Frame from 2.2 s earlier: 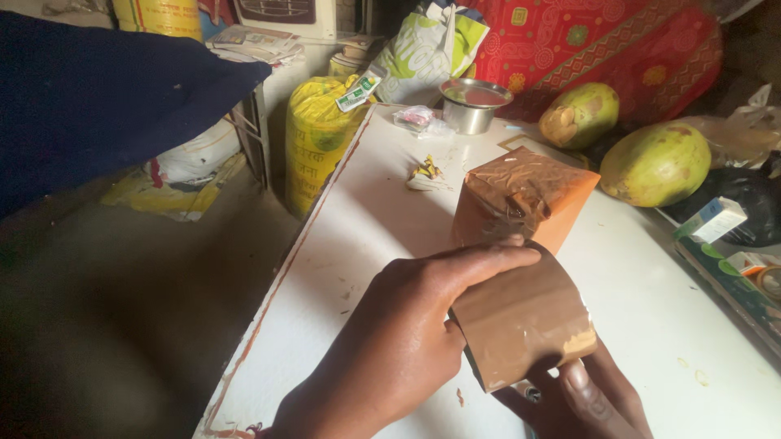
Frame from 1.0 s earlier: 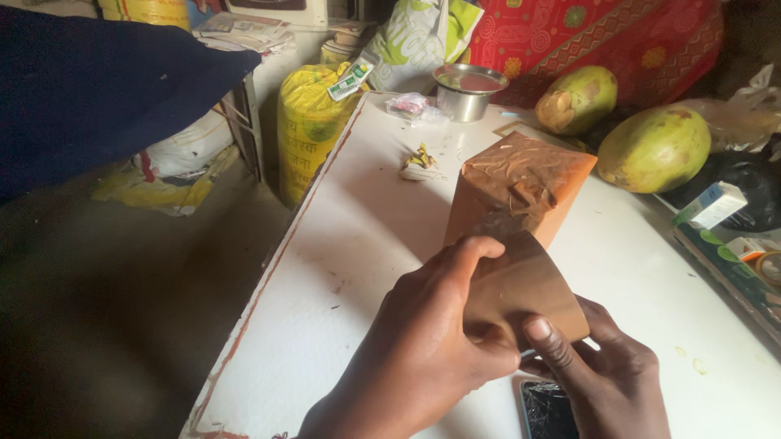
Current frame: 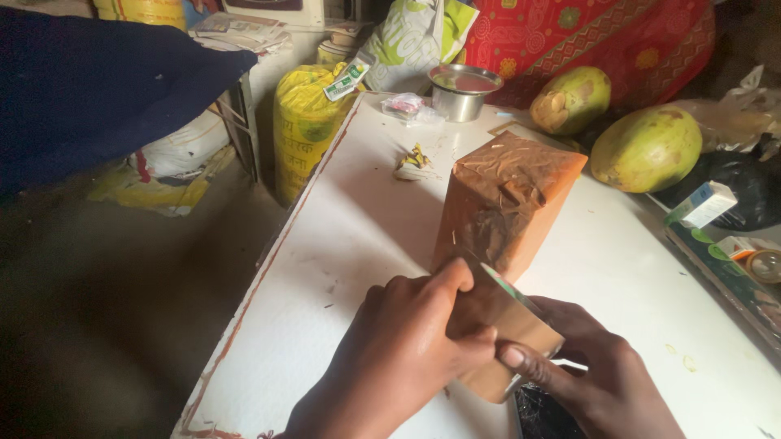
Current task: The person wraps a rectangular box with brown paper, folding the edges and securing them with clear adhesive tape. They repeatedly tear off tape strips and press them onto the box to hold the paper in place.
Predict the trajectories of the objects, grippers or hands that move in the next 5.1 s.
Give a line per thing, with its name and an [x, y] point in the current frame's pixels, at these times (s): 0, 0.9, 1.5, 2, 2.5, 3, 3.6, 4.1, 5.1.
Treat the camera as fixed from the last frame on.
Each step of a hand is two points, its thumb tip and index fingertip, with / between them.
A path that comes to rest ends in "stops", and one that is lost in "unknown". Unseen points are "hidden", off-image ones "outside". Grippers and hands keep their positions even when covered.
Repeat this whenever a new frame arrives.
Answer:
brown packing tape roll: [502, 332] [470, 347] stops
left hand: [496, 333]/[458, 296] [462, 342]/[445, 295] [461, 350]/[444, 285] [459, 344]/[448, 297] [458, 345]/[454, 296] [458, 343]/[454, 291] [454, 345]/[446, 288] [457, 342]/[451, 301] [454, 338]/[447, 294]
right hand: [513, 355]/[520, 315] [463, 363]/[471, 309] [480, 355]/[473, 302] [476, 357]/[466, 294] [474, 352]/[465, 296] [479, 362]/[465, 305] [466, 364]/[460, 299] [464, 368]/[460, 303] [476, 363]/[469, 295]

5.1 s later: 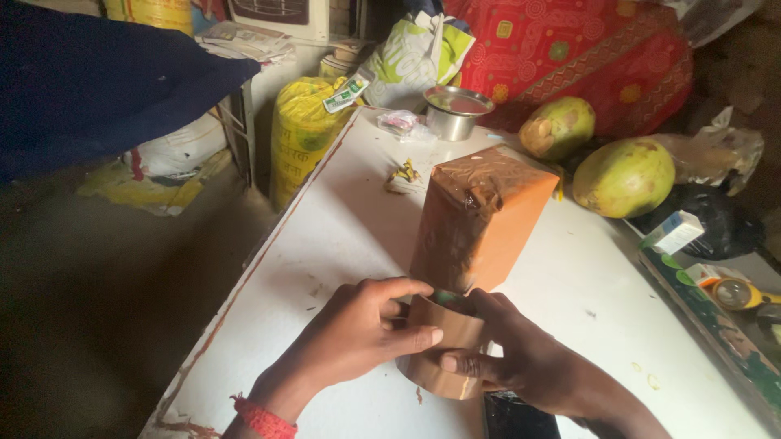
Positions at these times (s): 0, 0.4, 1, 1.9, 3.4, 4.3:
brown packing tape roll: [444, 345] [449, 342] [461, 333] [471, 341] [459, 344] [458, 357]
left hand: [432, 336]/[429, 297] [435, 338]/[435, 298] [444, 335]/[424, 260] [453, 356]/[454, 297] [432, 362]/[434, 308] [454, 342]/[431, 325]
right hand: [451, 360]/[450, 300] [445, 352]/[452, 292] [475, 343]/[474, 300] [503, 333]/[490, 331] [475, 353]/[475, 350] [478, 377]/[482, 378]

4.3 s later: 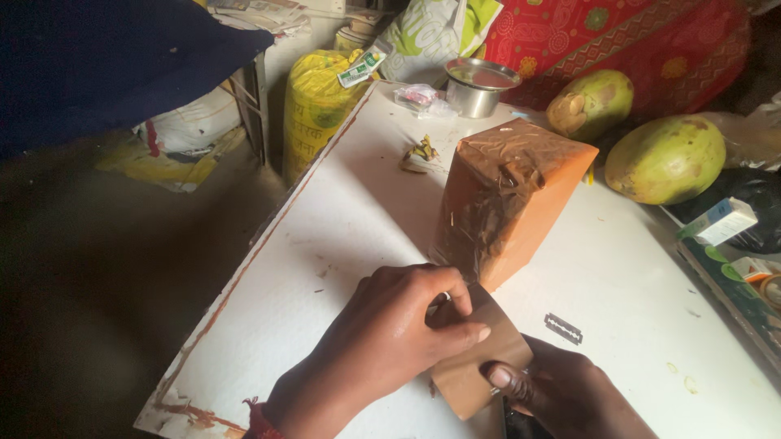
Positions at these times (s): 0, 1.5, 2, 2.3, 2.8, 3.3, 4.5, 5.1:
brown packing tape roll: [477, 350] [461, 347] [455, 358] [457, 355] [471, 351] [481, 336] [474, 346] [480, 345]
left hand: [477, 335]/[450, 314] [461, 330]/[454, 293] [446, 319]/[463, 296] [459, 335]/[465, 293] [468, 316]/[464, 292] [501, 391]/[457, 256] [474, 394]/[472, 277] [481, 390]/[483, 276]
right hand: [497, 372]/[499, 372] [489, 373]/[491, 359] [479, 386]/[478, 352] [489, 378]/[471, 334] [503, 361]/[506, 325] [524, 344]/[512, 321] [494, 358]/[508, 338] [494, 332]/[511, 319]

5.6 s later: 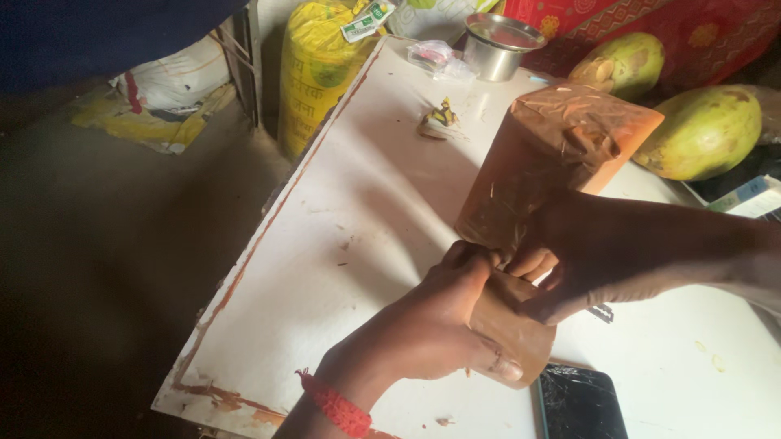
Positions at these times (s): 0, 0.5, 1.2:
right hand: [532, 325]/[507, 307] [532, 319]/[520, 307] [524, 309]/[498, 286]

